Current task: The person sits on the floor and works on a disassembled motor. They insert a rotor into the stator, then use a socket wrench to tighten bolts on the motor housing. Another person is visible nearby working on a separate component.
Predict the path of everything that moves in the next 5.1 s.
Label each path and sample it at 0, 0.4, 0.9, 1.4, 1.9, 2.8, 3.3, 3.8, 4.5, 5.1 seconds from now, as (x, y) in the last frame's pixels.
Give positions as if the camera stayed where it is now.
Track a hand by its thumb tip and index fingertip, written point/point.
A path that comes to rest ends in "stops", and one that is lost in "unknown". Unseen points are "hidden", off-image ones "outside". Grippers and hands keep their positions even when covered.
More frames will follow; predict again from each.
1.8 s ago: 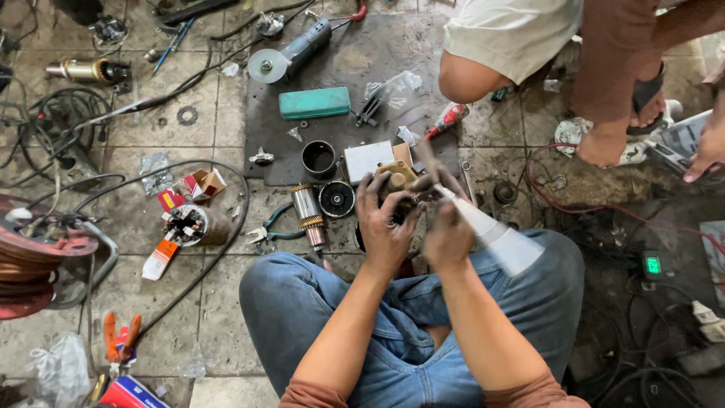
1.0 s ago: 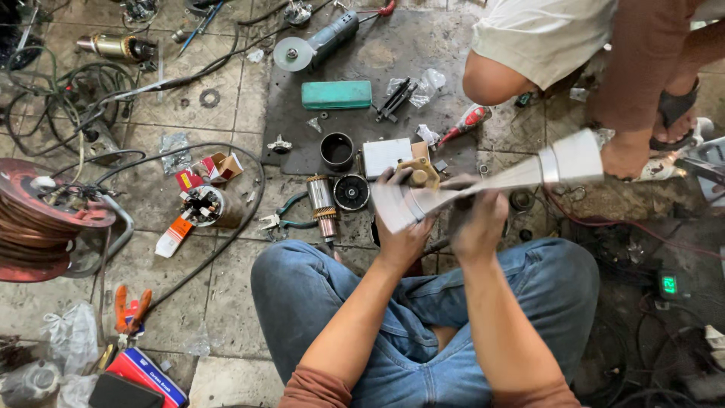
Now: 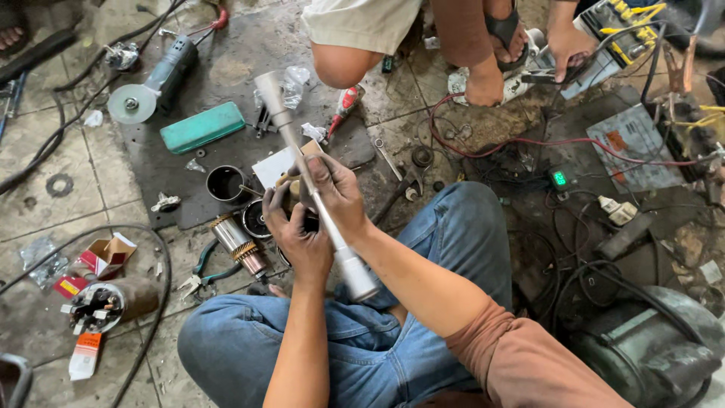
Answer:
Y-shaped silver socket wrench: (310, 187) (296, 184) (307, 165) (292, 198) (279, 197) stops
starter motor housing with brass-coloured cap: (300, 198) (300, 200) (300, 204) (307, 203) (317, 207) (327, 206) stops
left hand: (324, 207)/(308, 196) (323, 208)/(309, 197) (322, 211)/(309, 193) (327, 203)/(315, 198) (330, 201)/(314, 194) (332, 203)/(326, 193) stops
right hand: (314, 165)/(295, 175) (327, 186)/(315, 167) (322, 161)/(291, 173) (350, 218)/(343, 191) (357, 235)/(352, 218) (345, 248)/(341, 233) stops

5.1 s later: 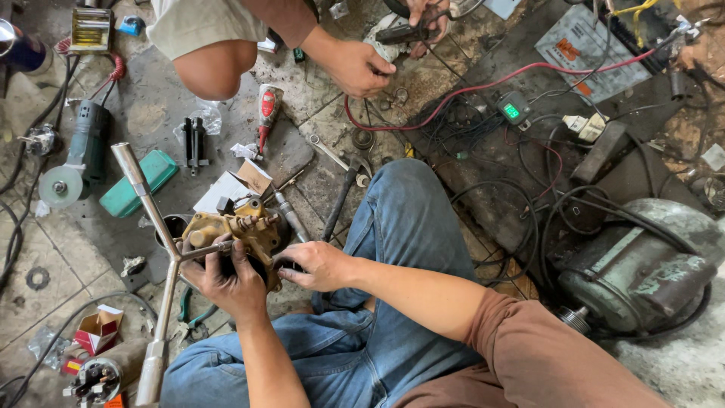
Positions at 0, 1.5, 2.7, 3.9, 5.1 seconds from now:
Y-shaped silver socket wrench: (176, 257) (180, 259) (195, 255) (254, 217) (368, 205)
left hand: (239, 240)/(227, 234) (227, 249)/(211, 238) (241, 242)/(215, 233) (244, 259)/(231, 255) (323, 264)/(320, 263)
right hand: (282, 275)/(275, 261) (213, 294)/(205, 243) (196, 250)/(192, 257) (254, 163)/(209, 205) (371, 170)/(345, 193)

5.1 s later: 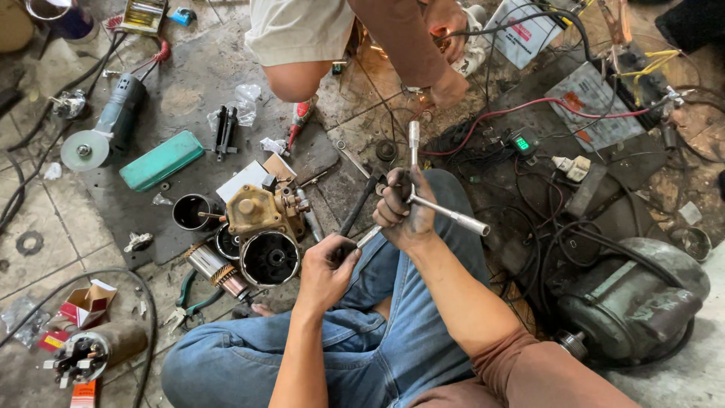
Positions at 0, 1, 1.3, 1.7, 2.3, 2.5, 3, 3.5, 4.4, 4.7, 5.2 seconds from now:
Y-shaped silver socket wrench: (412, 197) (426, 191) (414, 187) (379, 182) (391, 171) (459, 116) (405, 175) (388, 183) (360, 217) (350, 195) (328, 160)
left hand: (357, 251)/(353, 250) (361, 243)/(363, 240) (345, 243)/(345, 239) (311, 251)/(312, 249) (306, 258)/(299, 261) (295, 262)/(293, 267) (211, 268)/(221, 262) (129, 292)/(128, 291) (325, 229)/(318, 219) (301, 228)/(285, 215) (214, 238)/(212, 234)
right hand: (419, 166)/(394, 183) (433, 160)/(411, 175) (422, 151)/(398, 169) (388, 142)/(361, 172) (402, 132)/(377, 166) (482, 69)/(452, 102) (416, 135)/(388, 173) (391, 154)/(371, 177) (336, 224)/(328, 221) (329, 197)/(326, 194) (309, 157)/(319, 165)

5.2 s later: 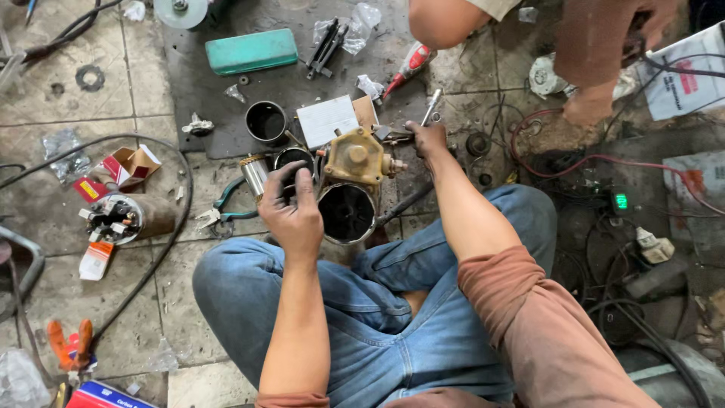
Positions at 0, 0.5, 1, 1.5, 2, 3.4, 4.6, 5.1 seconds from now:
Y-shaped silver socket wrench: (421, 129) (441, 116) (474, 118) (346, 131) (317, 132) (337, 131) (323, 136) (389, 144)
starter motor housing with brass-coloured cap: (352, 179) (352, 179) (351, 181) (356, 179) (356, 179) (361, 192) (343, 189) (350, 180)
left hand: (303, 171)/(302, 165) (313, 166)/(312, 160) (338, 183)/(319, 164) (378, 200)/(316, 163) (389, 211)/(312, 162) (389, 210)/(323, 168) (332, 173)/(322, 161) (330, 173)/(325, 168)
right hand: (404, 117)/(410, 129) (436, 98)/(435, 105) (487, 60)/(433, 56) (330, 91)/(294, 89) (306, 151)/(290, 125) (290, 192)/(319, 173) (332, 103)/(311, 123) (392, 106)/(354, 119)

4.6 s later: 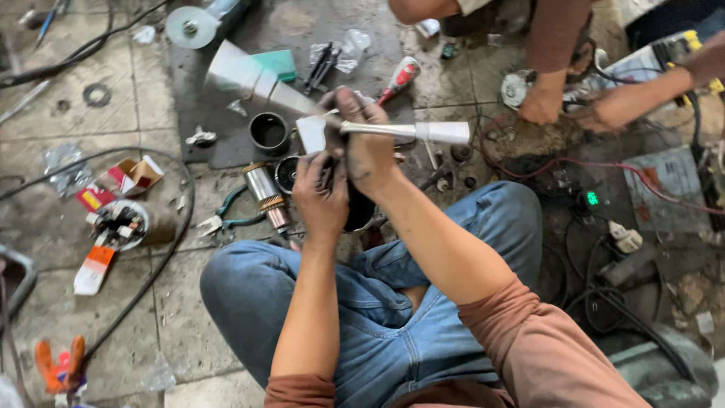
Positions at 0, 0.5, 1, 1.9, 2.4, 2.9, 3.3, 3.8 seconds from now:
Y-shaped silver socket wrench: (338, 124) (400, 121) (461, 179) (450, 166) (445, 167) (443, 168) (442, 171) (433, 182)
starter motor housing with brass-coloured cap: (349, 181) (358, 172) stops
right hand: (346, 93)/(327, 113) (402, 87)/(370, 101) (474, 154)/(451, 161) (447, 166)/(438, 153) (442, 166)/(433, 156) (438, 167)/(431, 155) (437, 168)/(430, 159) (432, 178)/(420, 161)

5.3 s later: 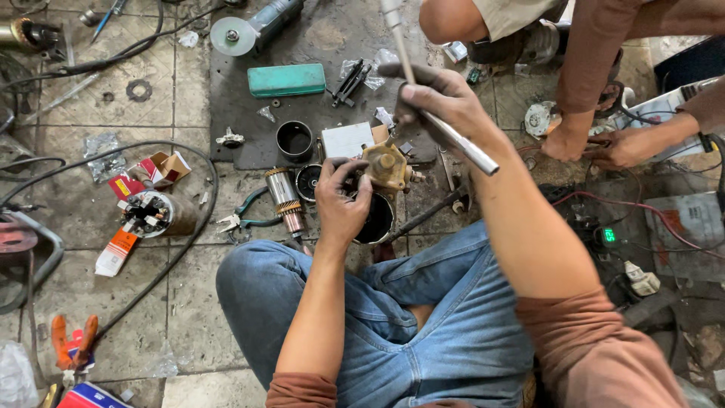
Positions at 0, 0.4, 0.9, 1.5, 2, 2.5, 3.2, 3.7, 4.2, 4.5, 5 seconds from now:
Y-shaped silver socket wrench: (416, 102) (401, 93) (406, 96) (411, 93) (413, 110) (412, 120) (383, 123) (402, 89) (387, 100) (405, 115) (382, 109)
starter motor housing with brass-coloured cap: (379, 187) (378, 188) (378, 188) (376, 186) (378, 185) (383, 182) (391, 195) (384, 201) stops
left hand: (368, 177)/(364, 164) (370, 169)/(354, 172) (334, 166)/(329, 164) (401, 220)/(347, 178) (397, 221)/(348, 178) (396, 193)/(353, 157) (400, 140)/(384, 129) (388, 141)/(377, 135) (392, 145)/(378, 139) (392, 140)/(384, 134) (393, 144)/(378, 143)
right hand: (402, 92)/(381, 73) (401, 114)/(411, 88) (406, 107)/(423, 83) (412, 116)/(430, 80) (394, 108)/(405, 99) (441, 106)/(395, 104) (392, 89)/(368, 108) (406, 111)/(406, 90) (400, 83)/(378, 86) (414, 125)/(417, 98) (392, 79)/(374, 80)

